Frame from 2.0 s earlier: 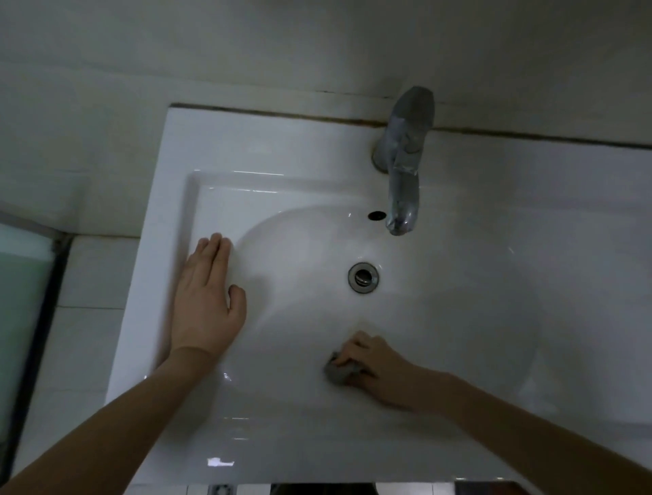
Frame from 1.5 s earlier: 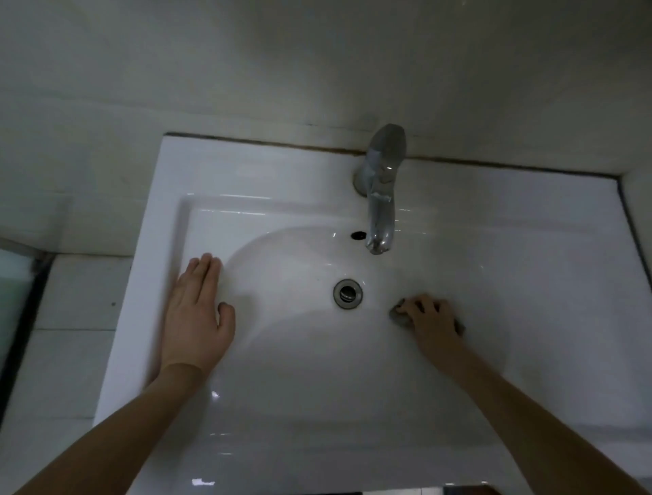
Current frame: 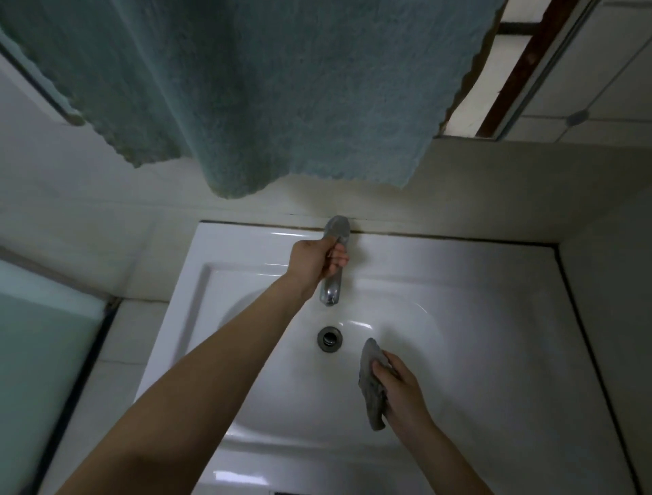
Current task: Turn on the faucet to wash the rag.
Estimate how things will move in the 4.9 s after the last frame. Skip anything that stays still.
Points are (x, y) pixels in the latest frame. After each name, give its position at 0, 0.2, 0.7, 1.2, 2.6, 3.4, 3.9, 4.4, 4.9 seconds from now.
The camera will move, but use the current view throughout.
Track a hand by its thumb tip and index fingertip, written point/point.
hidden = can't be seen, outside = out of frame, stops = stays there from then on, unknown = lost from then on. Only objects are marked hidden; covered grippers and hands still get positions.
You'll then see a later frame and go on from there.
gray rag: (372, 384) (354, 370) (314, 327) (333, 332) (299, 333) (323, 328) (322, 349) (327, 346) (316, 335)
left hand: (337, 237)/(343, 252) (335, 236)/(345, 248) (299, 303)/(306, 310) (325, 319)/(319, 320) (280, 316)/(282, 325) (316, 309)/(327, 316) (321, 319)/(335, 329) (315, 314)/(329, 327) (290, 309)/(303, 325)
right hand: (371, 365)/(366, 359) (353, 352)/(349, 346) (325, 311)/(317, 311) (351, 320)/(358, 312) (323, 314)/(325, 313) (320, 317)/(320, 334) (316, 310)/(321, 320) (340, 308)/(338, 317) (337, 310)/(339, 325)

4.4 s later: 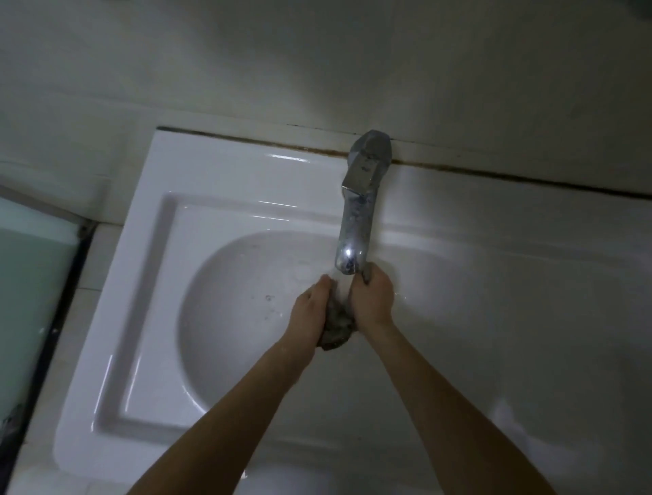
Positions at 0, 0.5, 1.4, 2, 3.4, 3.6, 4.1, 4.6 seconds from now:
gray rag: (337, 319) (323, 304) (343, 307) (259, 330) (320, 353) (323, 359) (343, 347) (316, 414)
chrome faucet lever: (361, 173) (361, 173) (361, 173) (355, 185) (355, 197) stops
left hand: (324, 275)/(342, 295) (290, 266)/(305, 286) (307, 266)/(322, 287) (235, 270)/(269, 305) (303, 334)/(303, 359) (307, 342)/(308, 364) (308, 237)/(381, 262) (302, 234)/(362, 286)
right hand: (357, 269)/(354, 282) (354, 272)/(355, 292) (372, 283)/(372, 296) (341, 245)/(340, 178) (343, 306)/(339, 372) (327, 327)/(327, 374) (328, 339)/(347, 293) (298, 353)/(297, 436)

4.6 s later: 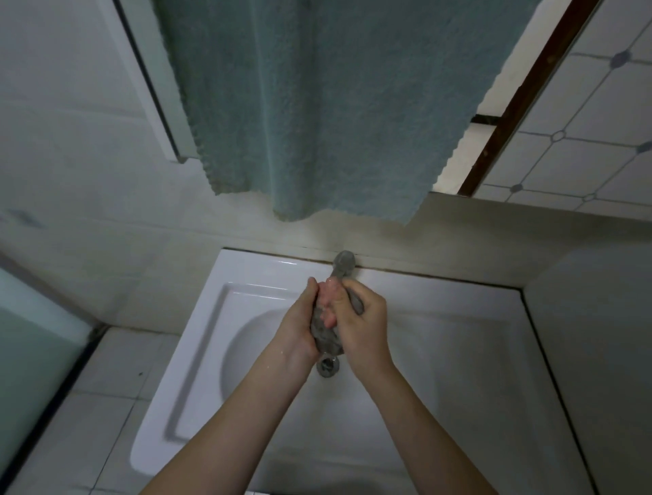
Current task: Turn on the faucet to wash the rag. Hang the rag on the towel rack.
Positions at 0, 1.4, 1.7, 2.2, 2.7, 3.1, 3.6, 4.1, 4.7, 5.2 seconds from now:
gray rag: (328, 327) (346, 347) (345, 347) (339, 354) (336, 355) (347, 341) (369, 374) (360, 353) outside outside
left hand: (320, 279)/(341, 293) (322, 327)/(324, 317) (323, 324)/(332, 325) (313, 321)/(313, 329) (335, 304)/(335, 316) (322, 305)/(323, 319) (364, 336)/(359, 329) (349, 325)/(353, 326) outside outside
right hand: (329, 280)/(327, 306) (381, 328)/(373, 320) (381, 332)/(373, 323) (389, 344)/(384, 345) (353, 346)/(351, 346) (378, 333)/(372, 335) (371, 325)/(373, 346) (368, 317)/(376, 339) (106, 416)/(121, 456) outside

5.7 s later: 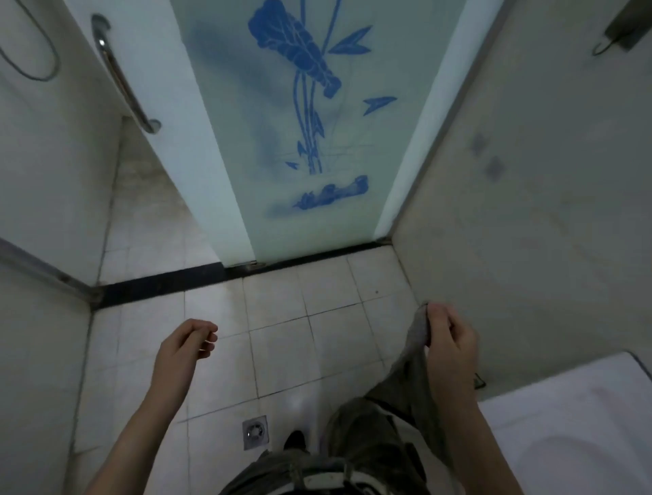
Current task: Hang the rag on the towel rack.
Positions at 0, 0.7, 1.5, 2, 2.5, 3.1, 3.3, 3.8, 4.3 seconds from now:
gray rag: (410, 376) (473, 193) outside outside outside outside outside outside outside
left hand: (203, 330)/(219, 332) (411, 147)/(415, 153) outside unknown
right hand: (435, 306)/(426, 331) (509, 177)/(502, 191) unknown

